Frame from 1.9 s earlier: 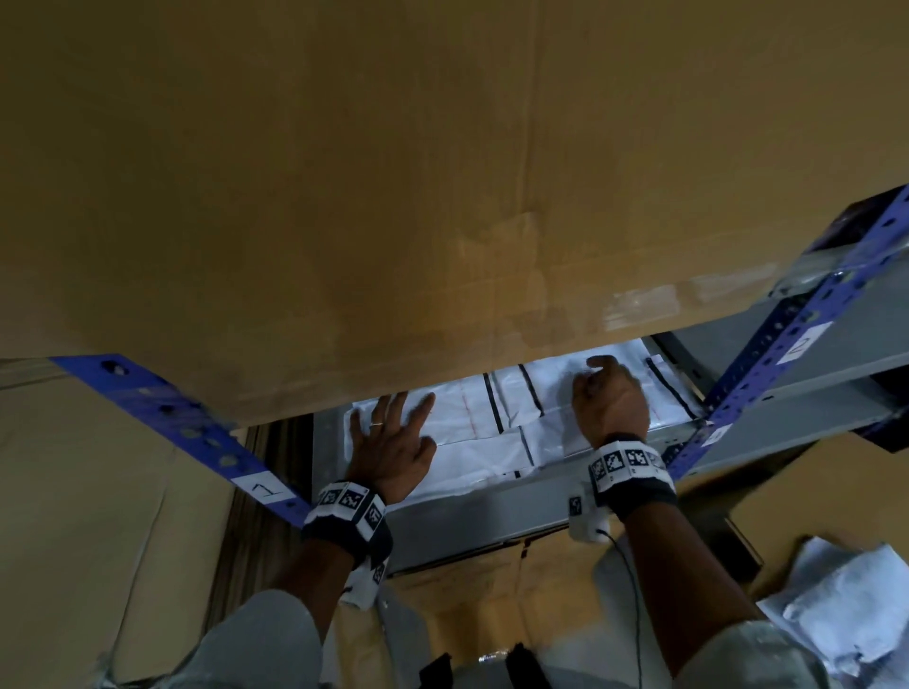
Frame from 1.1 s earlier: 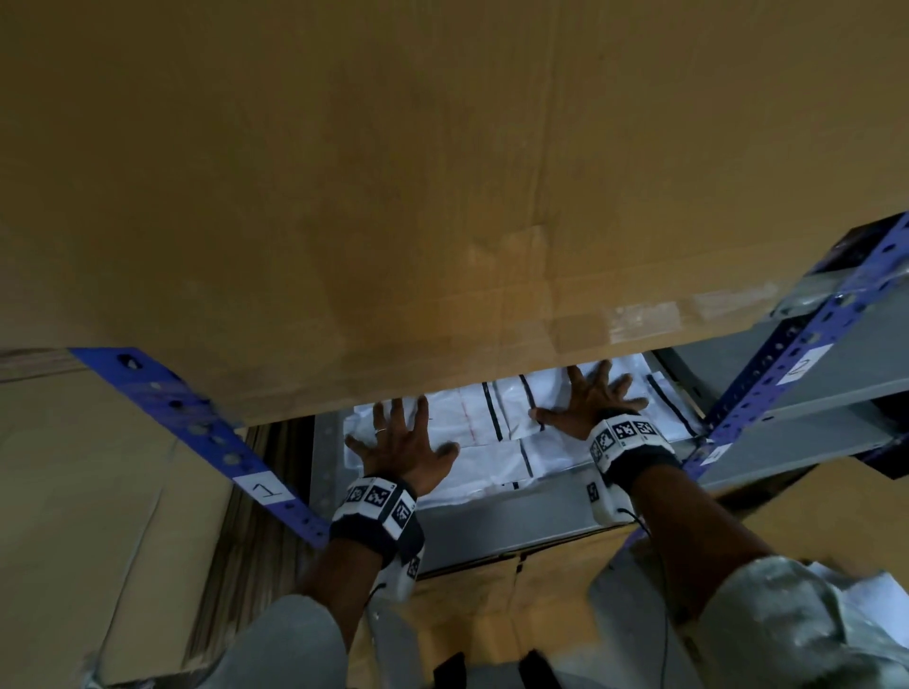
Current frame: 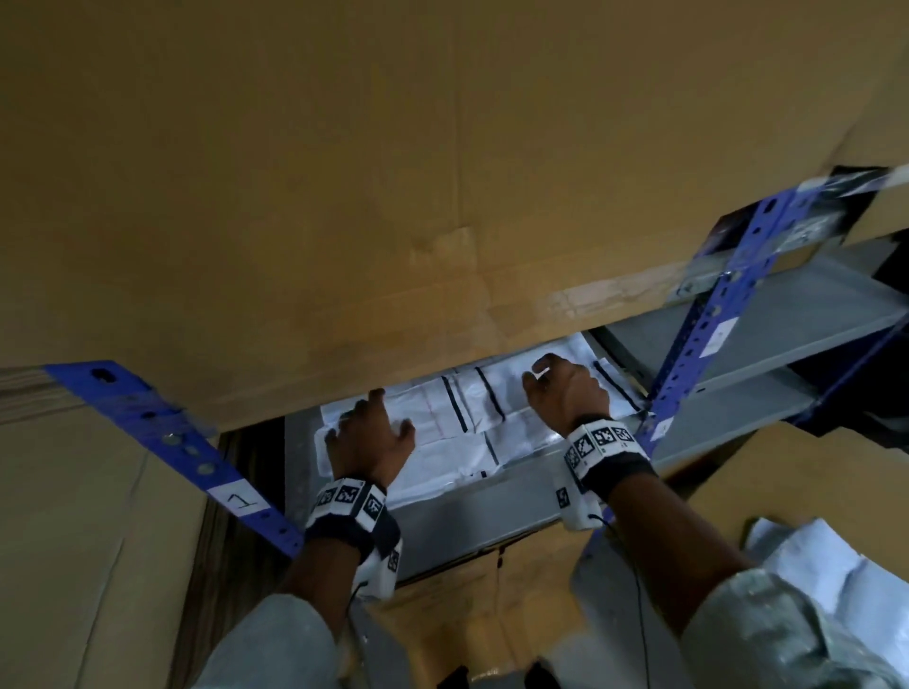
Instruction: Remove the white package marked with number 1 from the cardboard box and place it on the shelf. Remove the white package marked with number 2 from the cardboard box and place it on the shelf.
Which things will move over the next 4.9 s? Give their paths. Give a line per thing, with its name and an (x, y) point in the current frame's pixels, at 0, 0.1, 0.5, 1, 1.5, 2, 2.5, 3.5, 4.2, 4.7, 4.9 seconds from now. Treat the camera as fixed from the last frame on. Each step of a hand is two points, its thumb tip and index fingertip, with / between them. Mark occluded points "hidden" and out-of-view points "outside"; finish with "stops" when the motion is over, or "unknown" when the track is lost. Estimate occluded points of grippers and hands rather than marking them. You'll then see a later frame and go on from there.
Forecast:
left hand: (409, 420)/(383, 395) (407, 405)/(399, 401) (458, 443)/(459, 447) (649, 554)/(641, 559) outside outside outside outside outside outside outside
right hand: (526, 373)/(535, 368) (532, 381)/(536, 388) (576, 471)/(573, 479) (818, 646)/(806, 647) outside outside outside outside outside outside outside

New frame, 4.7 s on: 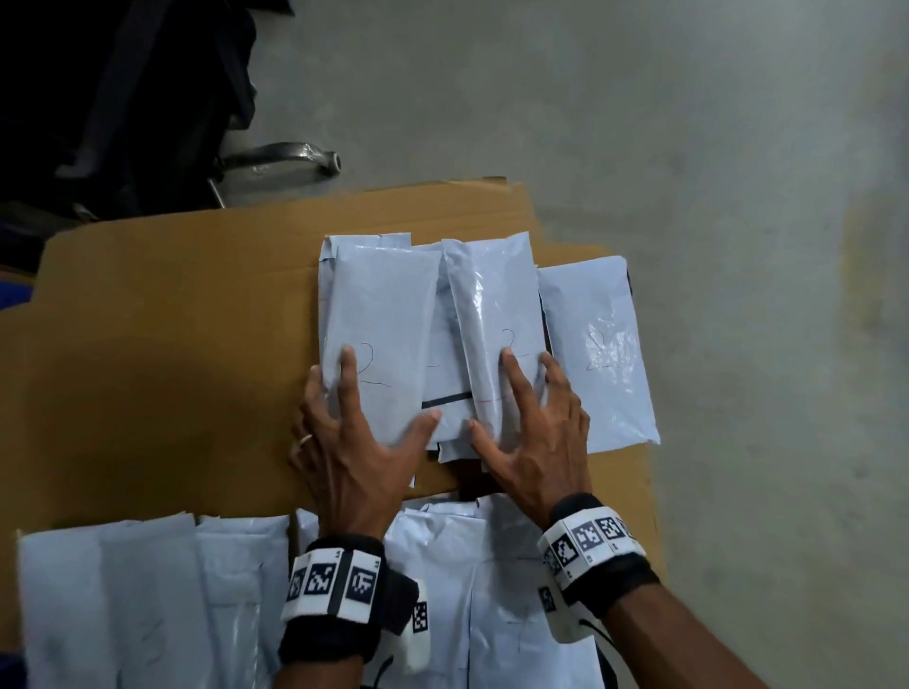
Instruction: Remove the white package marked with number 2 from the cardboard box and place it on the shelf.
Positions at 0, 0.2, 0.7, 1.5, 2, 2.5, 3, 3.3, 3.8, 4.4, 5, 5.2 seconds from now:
flat white package marked 2: (382, 345) (380, 344) (368, 347) (367, 344) (351, 359) (326, 393) (68, 548) outside hidden hidden hidden hidden
wide white package marked 2: (599, 354) (599, 354) (599, 354) (601, 334) (575, 349) (587, 381) (563, 496) outside hidden hidden hidden hidden
glossy white package marked 2: (496, 335) (500, 340) (480, 352) (477, 364) stops
left hand: (434, 414)/(347, 348) (439, 418)/(354, 348) (430, 418)/(344, 354) (416, 413)/(341, 359) (402, 438)/(312, 388) (380, 482)/(276, 431) outside unknown
right hand: (471, 421)/(511, 349) (472, 426)/(525, 348) (504, 396)/(525, 340) (566, 386)/(633, 330) (546, 407)/(612, 345) (543, 447)/(627, 385) (460, 641)/(648, 552) outside unknown

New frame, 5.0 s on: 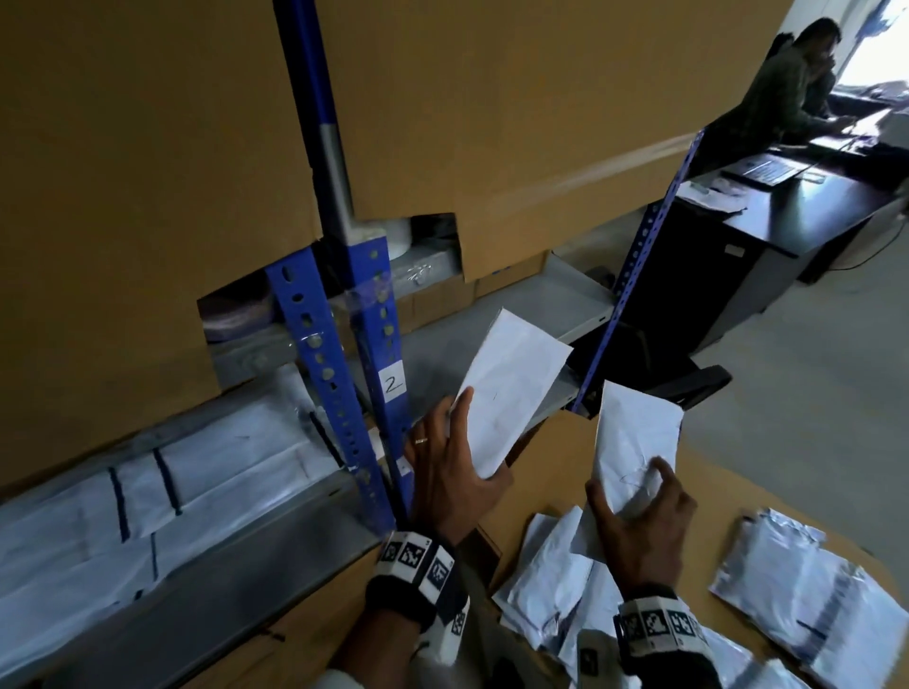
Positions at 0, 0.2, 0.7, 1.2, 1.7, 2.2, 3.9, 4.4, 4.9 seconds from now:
flat white package marked 2: (508, 388) (517, 348) (474, 330) (456, 344) (449, 346) (449, 341) hidden hidden (481, 328)
wide white package marked 2: (633, 449) (634, 414) (592, 323) (549, 306) (537, 307) (532, 299) hidden hidden (546, 298)
left hand: (509, 471)/(470, 392) (511, 420)/(483, 348) (474, 367)/(468, 315) (449, 368)/(445, 331) (454, 358)/(438, 338) (448, 355)/(437, 338) unknown
right hand: (592, 489)/(653, 463) (594, 449)/(651, 427) (563, 338)/(609, 325) (529, 314)/(567, 308) (519, 315)/(530, 298) (513, 310)/(525, 291) unknown

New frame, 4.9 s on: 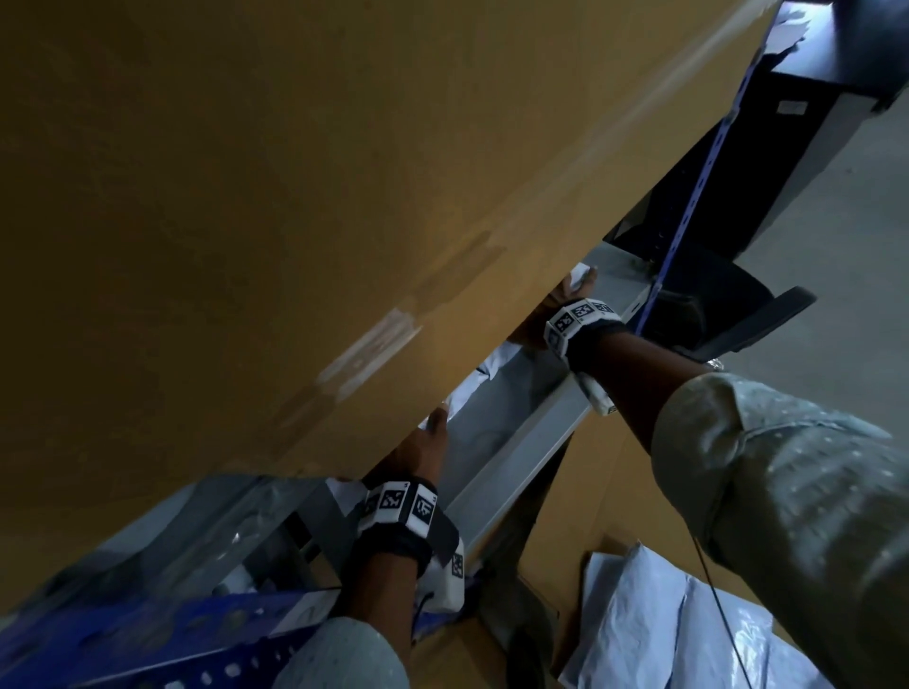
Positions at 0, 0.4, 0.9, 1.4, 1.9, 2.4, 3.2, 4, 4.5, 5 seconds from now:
flat white package marked 2: (457, 398) (456, 398) (407, 422) stops
wide white package marked 2: (547, 301) (550, 302) (521, 312) stops
left hand: (444, 403)/(403, 390) (447, 400)/(394, 391) (446, 418)/(413, 415) (538, 484)/(527, 485) outside outside outside outside outside/(908, 563) outside
right hand: (493, 319)/(530, 270) (505, 322)/(530, 276) (521, 313)/(530, 306) (715, 498)/(709, 494) outside outside outside outside outside outside

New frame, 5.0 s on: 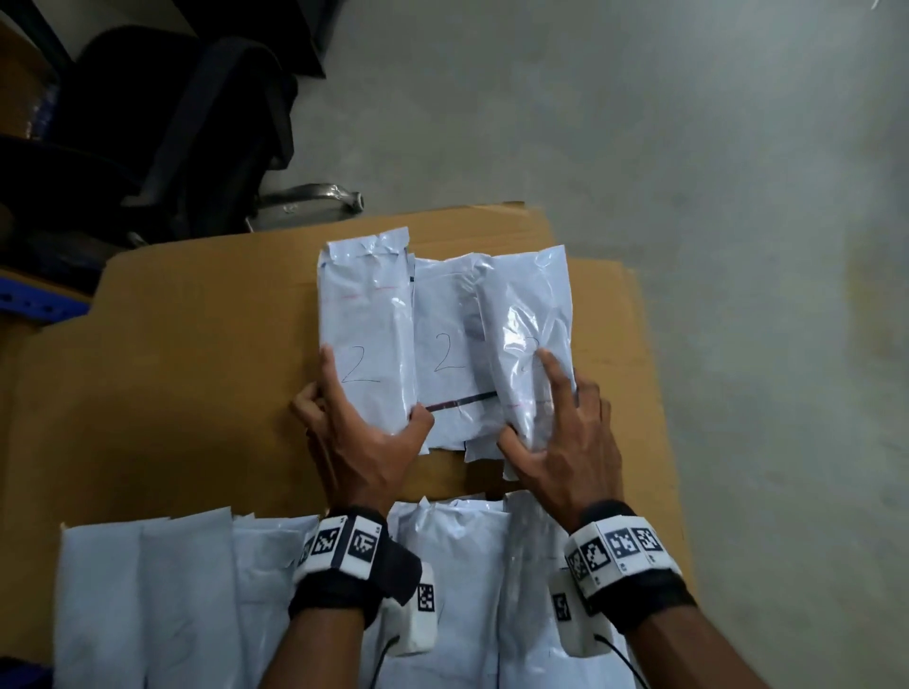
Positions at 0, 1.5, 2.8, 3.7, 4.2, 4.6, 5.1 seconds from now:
white package marked 2 with folded flap: (366, 338) hidden hidden outside outside outside outside
glossy white package marked 2: (528, 348) hidden hidden outside outside outside outside

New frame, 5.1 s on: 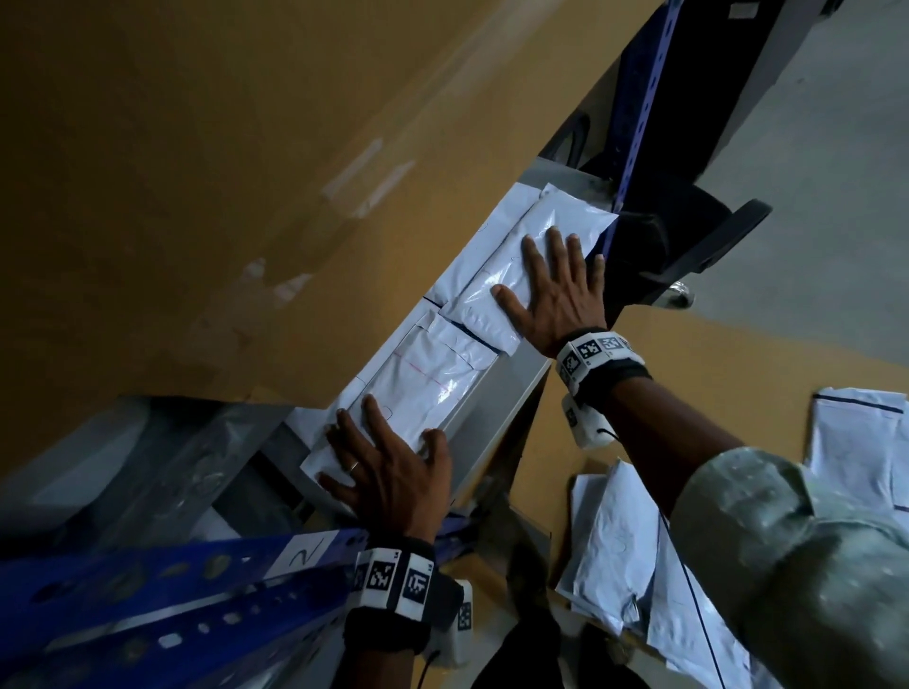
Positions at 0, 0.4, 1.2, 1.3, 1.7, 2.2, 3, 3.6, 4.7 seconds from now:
left hand: (433, 432)/(369, 399) (433, 386)/(364, 373) (441, 368)/(371, 359) (442, 367)/(373, 356) (442, 368)/(377, 356) (442, 366)/(377, 355) (442, 349)/(372, 342) (565, 416)/(549, 402) outside
right hand: (498, 284)/(531, 239) (484, 271)/(516, 219) (459, 272)/(489, 225) (455, 273)/(486, 225) (454, 278)/(485, 227) (455, 278)/(484, 227) (514, 242)/(527, 220) (755, 429)/(743, 424) outside

